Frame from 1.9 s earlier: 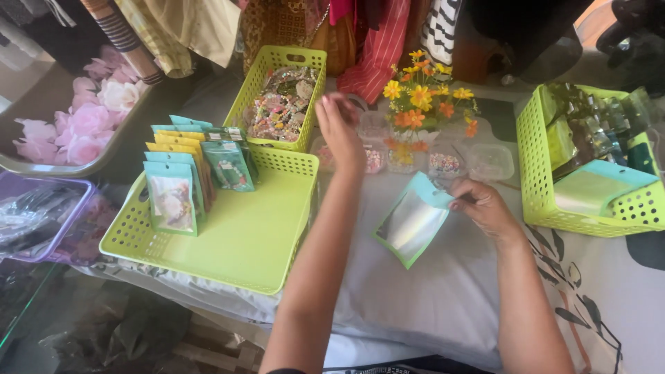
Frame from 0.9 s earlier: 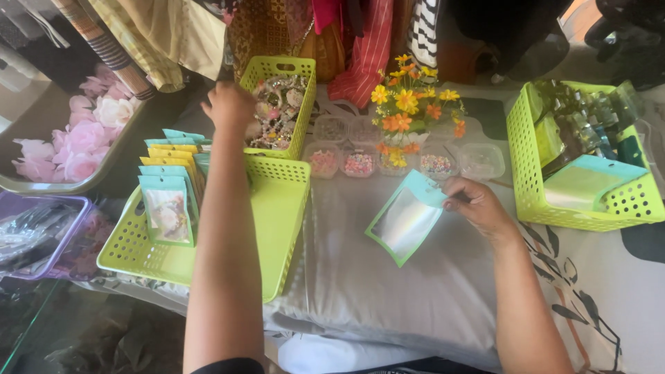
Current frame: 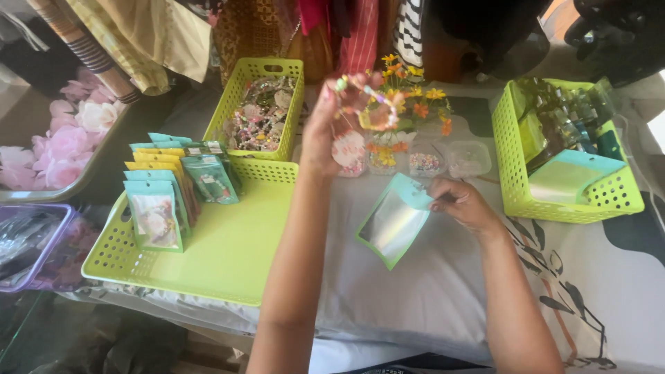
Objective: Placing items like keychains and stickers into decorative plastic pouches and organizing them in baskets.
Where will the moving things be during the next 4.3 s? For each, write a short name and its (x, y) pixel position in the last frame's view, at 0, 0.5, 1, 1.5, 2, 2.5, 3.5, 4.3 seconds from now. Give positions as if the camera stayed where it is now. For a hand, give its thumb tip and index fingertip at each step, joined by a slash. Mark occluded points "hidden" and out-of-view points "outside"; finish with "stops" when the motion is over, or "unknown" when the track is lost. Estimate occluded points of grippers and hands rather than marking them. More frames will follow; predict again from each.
teal and green pouch with clear window: (396, 219) (393, 233) (394, 237) (396, 231) (399, 227) (392, 213) (398, 216) (400, 213)
beaded keychain with pink round charm: (362, 119) (402, 165) (417, 174) (423, 167) (425, 173) (408, 180) hidden hidden
left hand: (326, 89)/(345, 91) (390, 134)/(398, 136) (405, 142)/(414, 144) (421, 151)/(418, 146) (409, 165)/(402, 155) (402, 157)/(400, 145) (437, 172)/(437, 172) (413, 185)/(431, 180)
right hand: (430, 209)/(435, 205) (424, 218)/(420, 213) (423, 220)/(419, 214) (426, 213)/(423, 209) (429, 206)/(424, 198) (425, 209)/(423, 201) (425, 201)/(427, 193) (425, 197)/(427, 188)

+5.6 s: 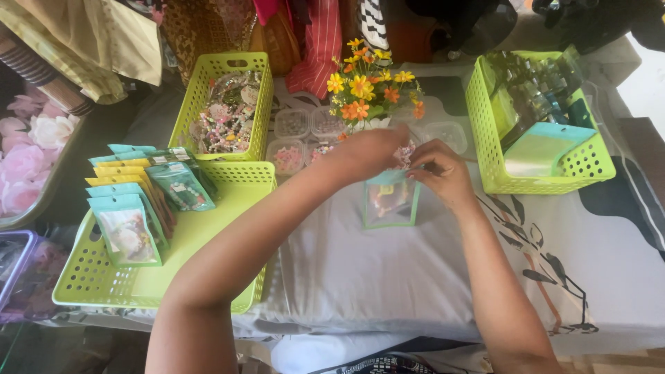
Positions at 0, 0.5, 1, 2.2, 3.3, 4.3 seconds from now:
teal and green pouch with clear window: (391, 198) (387, 196) (387, 196) (403, 197) (394, 216) (393, 211)
beaded keychain with pink round charm: (391, 193) (387, 197) (385, 201) (400, 207) (391, 222) (391, 219)
left hand: (397, 157)/(402, 145) (399, 157)/(393, 145) (406, 159)/(408, 151) (382, 155)/(411, 167) (376, 165)/(421, 196) (371, 164)/(419, 187)
right hand: (410, 175)/(413, 168) (408, 174)/(412, 166) (409, 175)/(413, 166) (423, 159)/(430, 158) (400, 184)/(389, 175) (405, 176)/(403, 171)

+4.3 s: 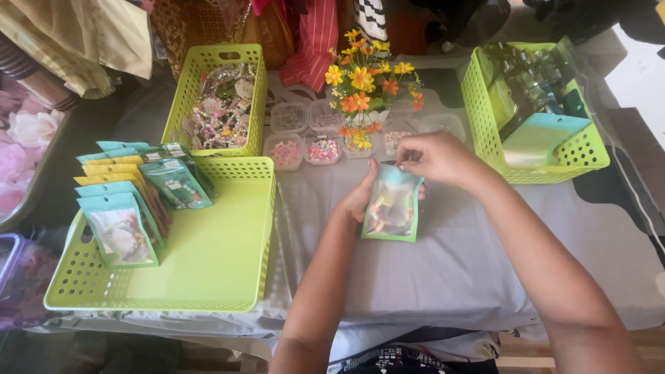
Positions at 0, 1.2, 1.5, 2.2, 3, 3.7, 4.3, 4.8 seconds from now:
teal and green pouch with clear window: (393, 204) (391, 209) (391, 207) (396, 199) (394, 176) (398, 187) stops
beaded keychain with pink round charm: (391, 212) (389, 213) (390, 213) (395, 207) (394, 188) (398, 197) (400, 193) (395, 190)
left hand: (369, 157)/(417, 179) (379, 158)/(413, 180) (377, 157)/(411, 174) (394, 171)/(406, 178) (388, 161)/(389, 156) (393, 162)/(394, 158) (385, 155)/(387, 159) (399, 162)/(398, 150)
right hand: (404, 168)/(403, 163) (403, 194)/(400, 172) (400, 193)/(395, 166) (404, 181)/(400, 158) (400, 180)/(405, 149) (409, 165)/(409, 158) (416, 160)/(417, 163) (423, 162)/(423, 160)

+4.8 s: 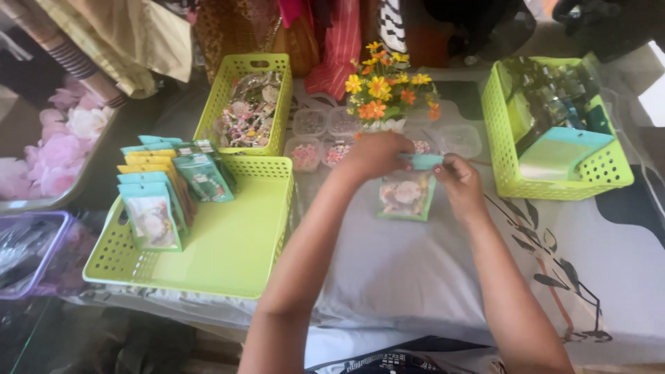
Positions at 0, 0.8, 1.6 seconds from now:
teal and green pouch with clear window: (407, 189) (134, 220) (149, 233)
beaded keychain with pink round charm: (405, 194) (136, 225) hidden
left hand: (409, 167)/(409, 156) (112, 210)/(119, 190) (164, 225)/(114, 214)

